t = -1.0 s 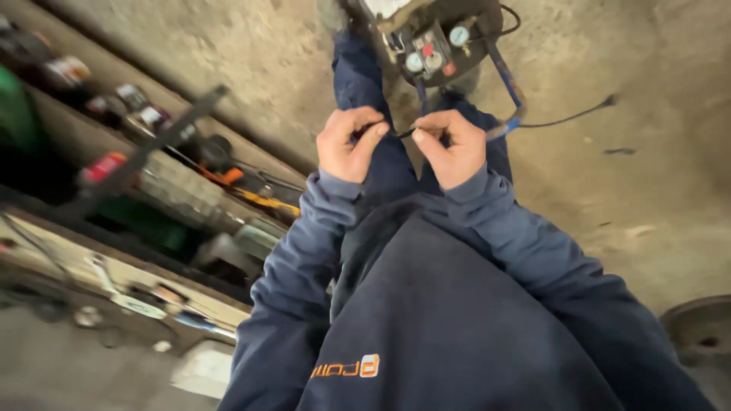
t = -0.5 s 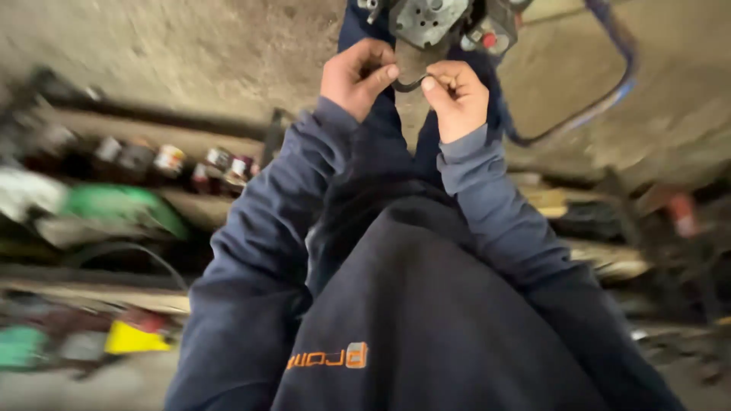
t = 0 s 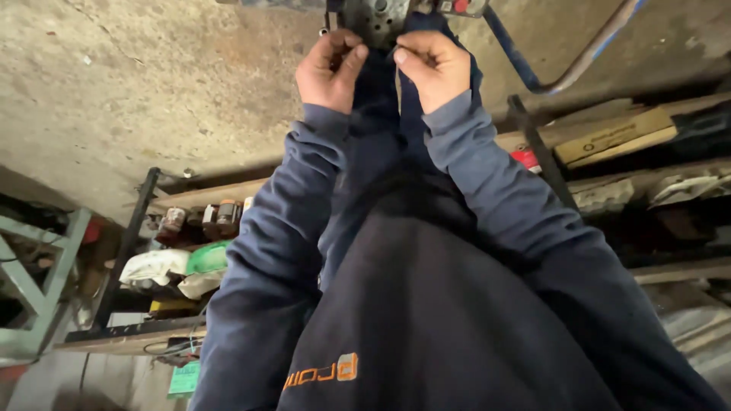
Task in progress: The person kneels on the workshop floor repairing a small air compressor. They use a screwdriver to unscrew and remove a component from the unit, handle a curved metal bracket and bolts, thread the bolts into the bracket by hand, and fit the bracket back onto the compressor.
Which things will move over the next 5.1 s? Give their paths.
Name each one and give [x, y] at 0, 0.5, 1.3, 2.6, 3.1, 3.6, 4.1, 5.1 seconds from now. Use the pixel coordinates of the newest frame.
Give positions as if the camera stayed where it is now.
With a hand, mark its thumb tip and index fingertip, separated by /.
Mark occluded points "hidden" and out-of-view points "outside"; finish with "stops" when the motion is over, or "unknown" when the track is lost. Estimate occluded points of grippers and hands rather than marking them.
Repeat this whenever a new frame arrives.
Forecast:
curved black metal bracket: [379, 57] [392, 51] [394, 52] [388, 58] stops
left hand: [361, 49]/[355, 43] [374, 42]/[366, 35] [375, 42]/[365, 33] [370, 43]/[361, 36] [369, 41]/[359, 33] [368, 40]/[359, 35] [367, 47]/[371, 38] [367, 45]/[362, 36]
right hand: [401, 55]/[403, 44] [414, 47]/[417, 34] [415, 45]/[419, 31] [408, 50]/[413, 42] [406, 47]/[410, 41] [403, 47]/[410, 42] [408, 51]/[416, 46] [401, 44]/[413, 42]

